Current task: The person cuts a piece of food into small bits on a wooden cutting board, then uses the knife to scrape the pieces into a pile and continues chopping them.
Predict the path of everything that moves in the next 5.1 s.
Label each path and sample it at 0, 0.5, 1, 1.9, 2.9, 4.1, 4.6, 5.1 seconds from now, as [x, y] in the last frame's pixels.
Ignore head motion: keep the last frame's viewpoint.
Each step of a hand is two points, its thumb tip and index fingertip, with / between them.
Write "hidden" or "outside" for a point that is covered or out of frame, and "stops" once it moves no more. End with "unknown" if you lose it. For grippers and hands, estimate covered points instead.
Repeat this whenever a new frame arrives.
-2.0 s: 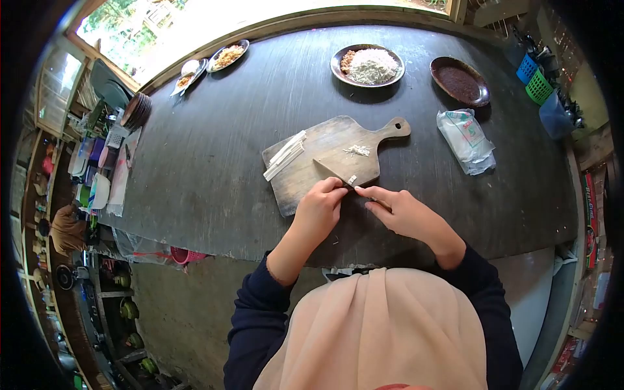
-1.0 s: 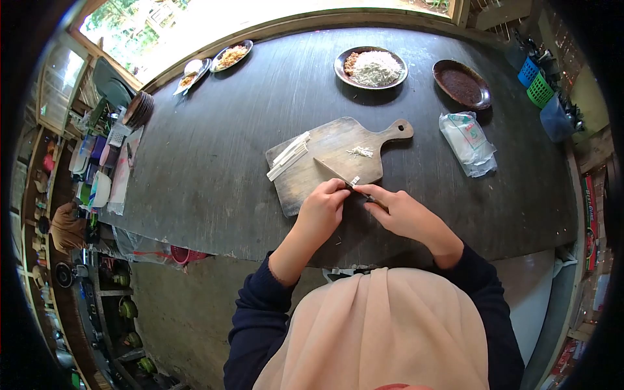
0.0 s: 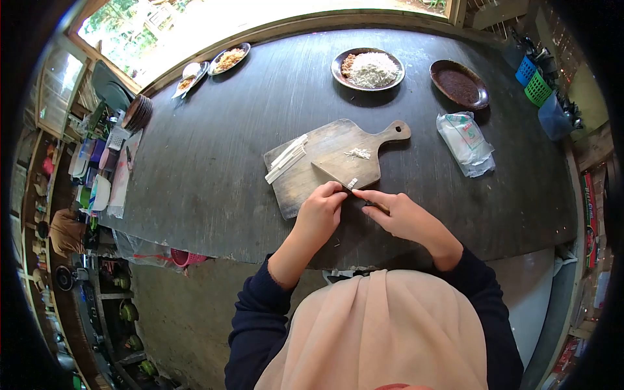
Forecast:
wooden-handled kitchen knife: [348, 190] [346, 188] [345, 187] [370, 184] [384, 178] [387, 179] [367, 178] [360, 189]
left hand: [340, 204]/[345, 195] [339, 205]/[345, 197] [341, 203]/[345, 195] [342, 194]/[341, 189] stops
right hand: [366, 210]/[357, 192] [365, 211]/[355, 192] [362, 206]/[352, 188] [386, 191]/[371, 182] [399, 186]/[384, 176] [403, 184]/[387, 176] [385, 193]/[372, 180] [378, 211]/[366, 194]

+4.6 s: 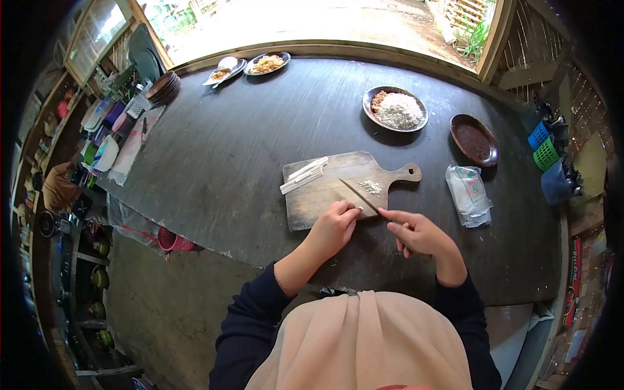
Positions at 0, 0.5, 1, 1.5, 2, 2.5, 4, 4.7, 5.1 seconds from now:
wooden-handled kitchen knife: [375, 210] [368, 218] [366, 217] [367, 218] [366, 217] [365, 218] [364, 216] stops
right hand: [389, 227]/[379, 212] [380, 241]/[372, 223] [379, 240]/[371, 223] [379, 242]/[372, 227] [378, 242]/[371, 226] [378, 238]/[370, 221] [375, 238]/[367, 221] [382, 234]/[373, 216] [378, 233]/[369, 215]

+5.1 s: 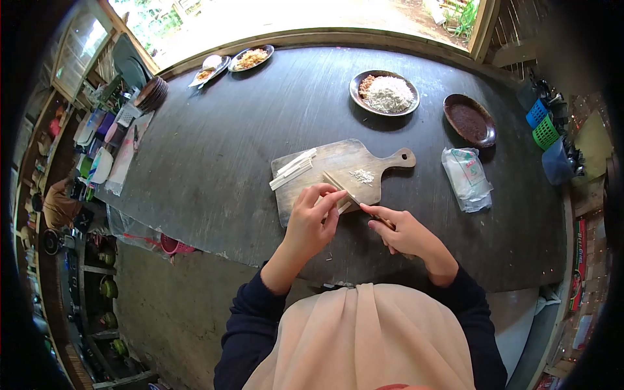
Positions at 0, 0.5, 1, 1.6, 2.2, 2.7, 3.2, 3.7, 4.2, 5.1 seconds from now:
left hand: [335, 209]/[345, 194] [343, 216]/[347, 206] [346, 216]/[347, 206] [347, 217]/[346, 206] [342, 216]/[346, 206] stops

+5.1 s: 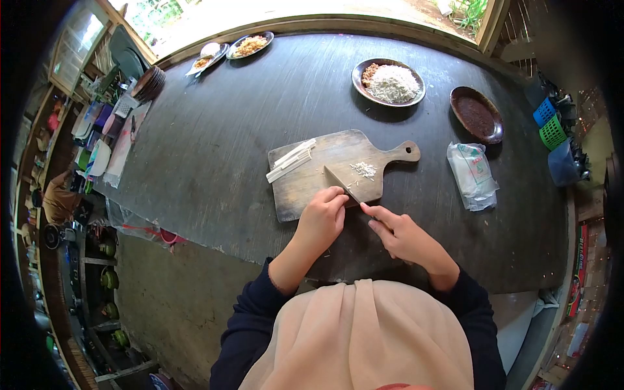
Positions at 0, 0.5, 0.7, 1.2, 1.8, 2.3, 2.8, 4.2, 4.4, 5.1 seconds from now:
right hand: [373, 225]/[363, 209] [374, 225]/[365, 210] [371, 226]/[360, 207] [379, 227]/[370, 208] [366, 230]/[358, 212] [366, 231]/[358, 214] [366, 232]/[358, 214] [361, 228]/[353, 210] stops

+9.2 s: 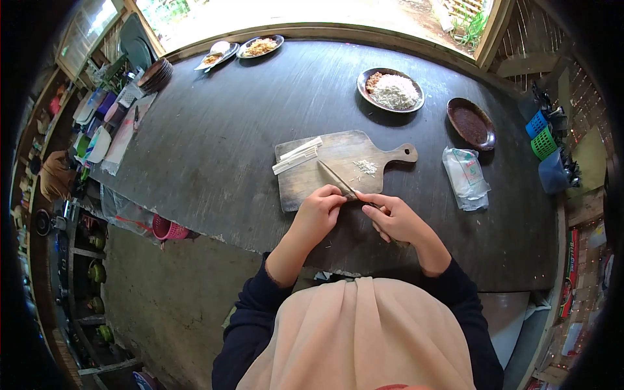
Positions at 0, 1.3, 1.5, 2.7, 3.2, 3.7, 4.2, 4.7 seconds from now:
wooden-handled kitchen knife: [356, 194] [361, 194] [364, 191] [374, 187] [372, 179] [372, 180] [370, 183] [392, 212]
left hand: [339, 205]/[345, 199] [340, 208]/[339, 203] [340, 205]/[340, 200] [332, 152]/[339, 155] [353, 189]/[372, 174] [351, 188]/[367, 169] [356, 189]/[371, 169] [315, 145]/[324, 132]
right hand: [366, 210]/[357, 196] [368, 206]/[359, 191] [369, 205]/[361, 190] [385, 202]/[377, 188] [386, 205]/[383, 184] [388, 207]/[384, 186] [386, 209]/[382, 188] [407, 222]/[396, 212]

